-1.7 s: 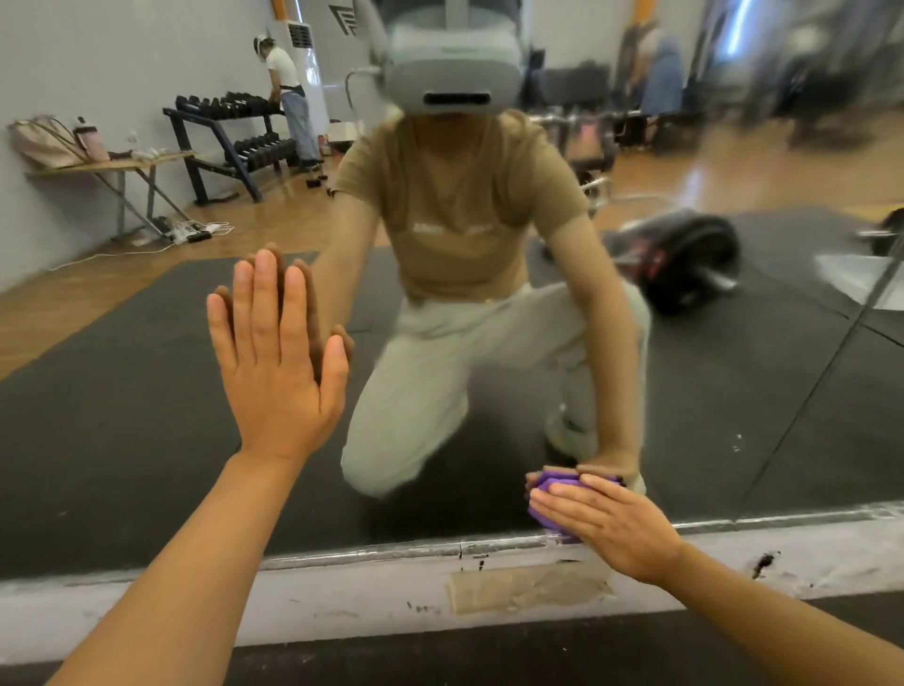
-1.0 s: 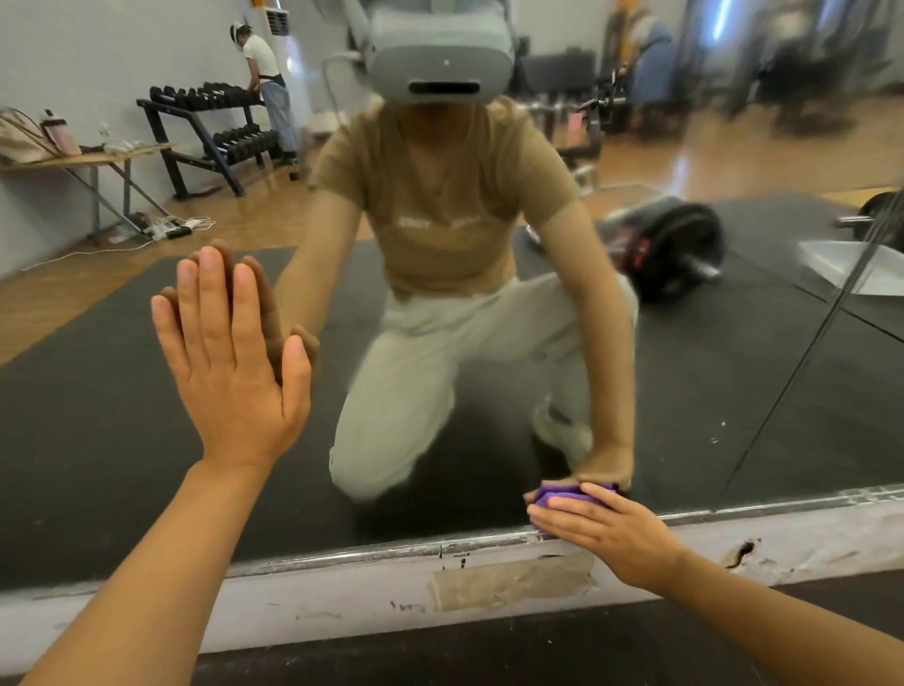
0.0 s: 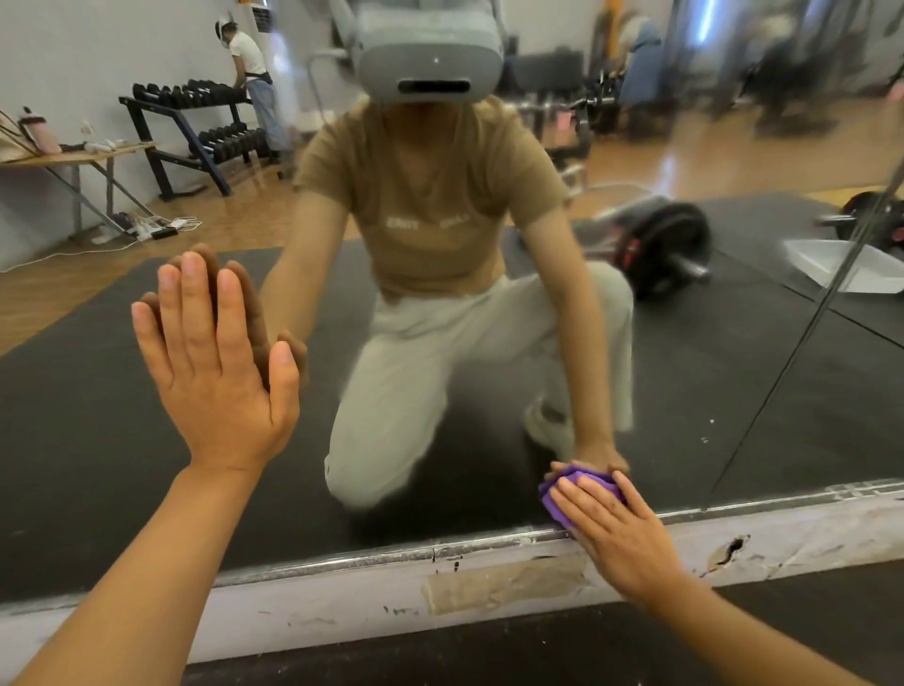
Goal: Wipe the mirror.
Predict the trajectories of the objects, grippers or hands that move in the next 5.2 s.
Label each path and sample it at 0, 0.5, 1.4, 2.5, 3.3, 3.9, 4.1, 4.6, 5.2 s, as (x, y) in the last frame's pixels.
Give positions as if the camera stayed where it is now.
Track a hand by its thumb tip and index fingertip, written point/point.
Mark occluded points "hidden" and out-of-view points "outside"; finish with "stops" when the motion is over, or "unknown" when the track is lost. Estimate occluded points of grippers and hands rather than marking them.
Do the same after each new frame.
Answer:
purple cloth: (576, 499) (565, 489) (547, 481) (697, 413) (681, 470) (709, 418) (682, 464) (712, 403) (688, 453)
left hand: (266, 333)/(204, 263) (264, 335)/(198, 271) (270, 335)/(209, 270) (558, 402)/(578, 350) stops
right hand: (579, 517)/(558, 471) (556, 482)/(608, 487) (531, 485)/(573, 447) (680, 422)/(737, 388) (659, 481)/(695, 440) (685, 428)/(732, 382) (668, 478)/(698, 434) (690, 409)/(749, 367) (664, 463)/(707, 421)

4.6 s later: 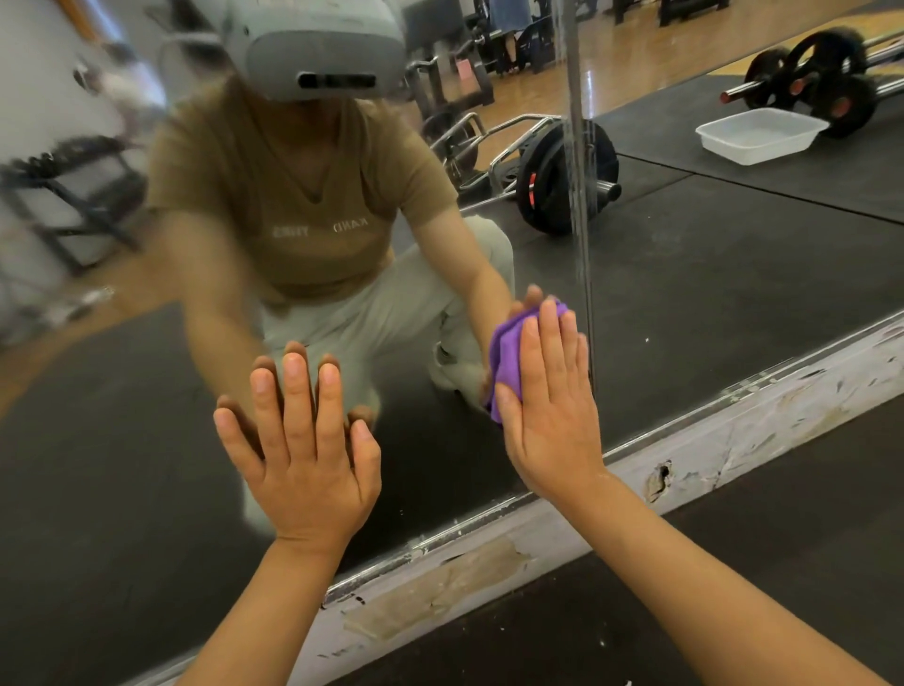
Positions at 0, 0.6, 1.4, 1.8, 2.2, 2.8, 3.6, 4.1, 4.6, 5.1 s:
purple cloth: (520, 362) (532, 418) (555, 412) (397, 500) (463, 459) (463, 484) (527, 423) (482, 281) outside outside
left hand: (353, 421)/(319, 366) (354, 418)/(320, 363) (352, 415)/(319, 359) (347, 420)/(316, 363) (348, 420)/(320, 365) (347, 423)/(320, 369) (351, 425)/(324, 368) (340, 427)/(312, 363) (273, 349)/(196, 261) (269, 353)/(198, 264)
right hand: (506, 375)/(542, 311) (514, 435)/(539, 377) (547, 417)/(585, 368) (412, 538)/(366, 501) (460, 472)/(449, 434) (455, 507)/(442, 461) (520, 437)/(514, 391) (475, 303)/(471, 218) outside outside

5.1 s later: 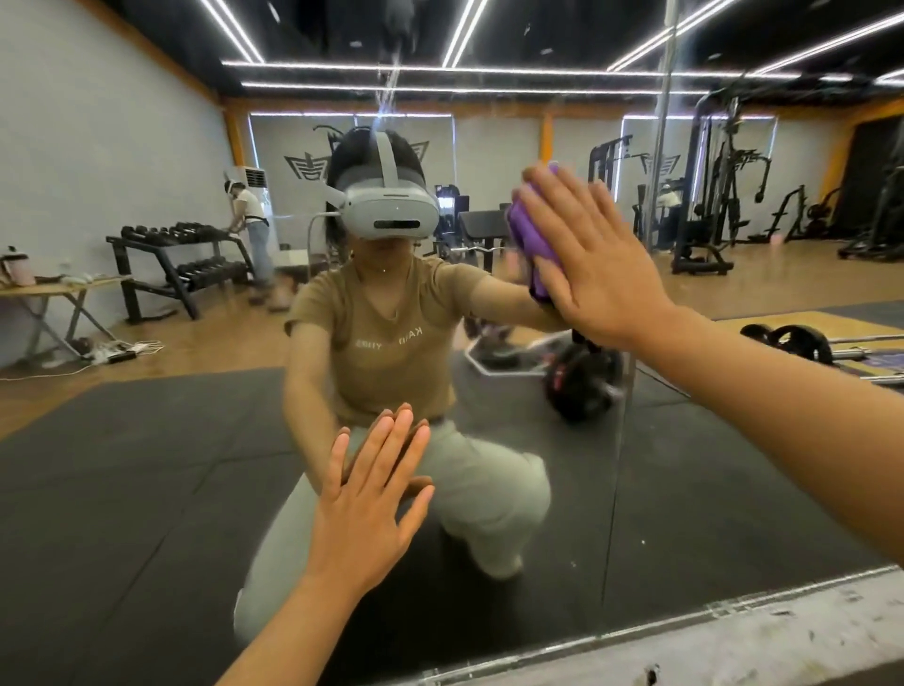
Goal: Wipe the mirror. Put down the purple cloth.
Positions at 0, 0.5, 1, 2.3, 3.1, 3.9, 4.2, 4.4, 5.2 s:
purple cloth: (537, 238) (470, 401) (429, 213) (367, 56) outside hidden hidden hidden hidden
left hand: (423, 477)/(414, 417) (395, 479)/(375, 408) (391, 480)/(373, 408) (197, 31)/(215, 53) outside unknown
right hand: (534, 252)/(526, 184) (490, 424)/(439, 397) (423, 248)/(419, 171) (388, 98)/(320, 21) outside unknown

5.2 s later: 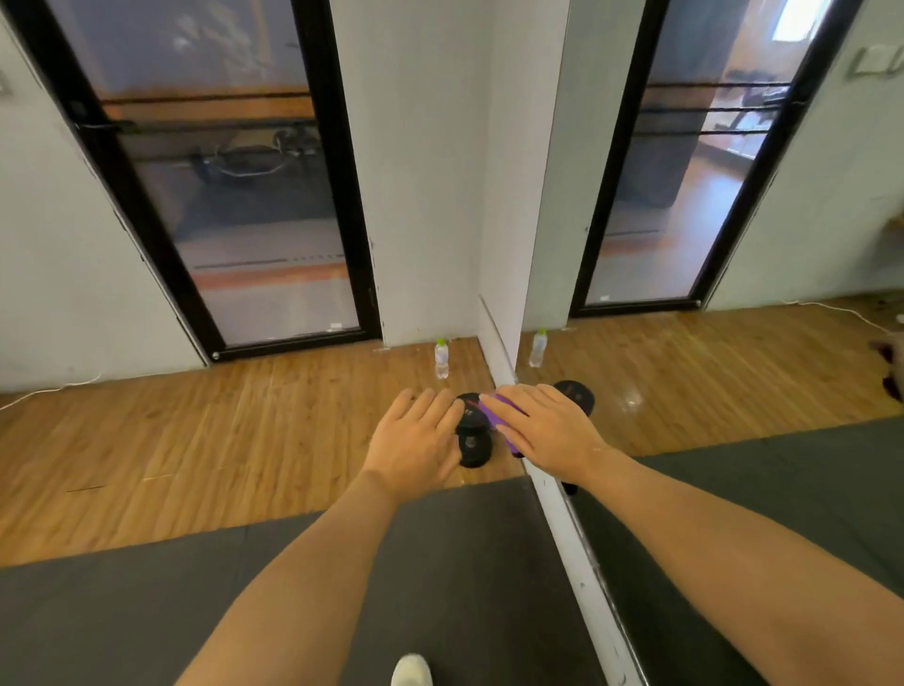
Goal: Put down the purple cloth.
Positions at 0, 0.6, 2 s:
purple cloth: (503, 420) (447, 356) (465, 396)
left hand: (452, 448)/(448, 413) (413, 355)/(416, 348) (445, 394)/(446, 390)
right hand: (503, 432)/(491, 394) (446, 362)/(440, 338) (466, 406)/(463, 386)

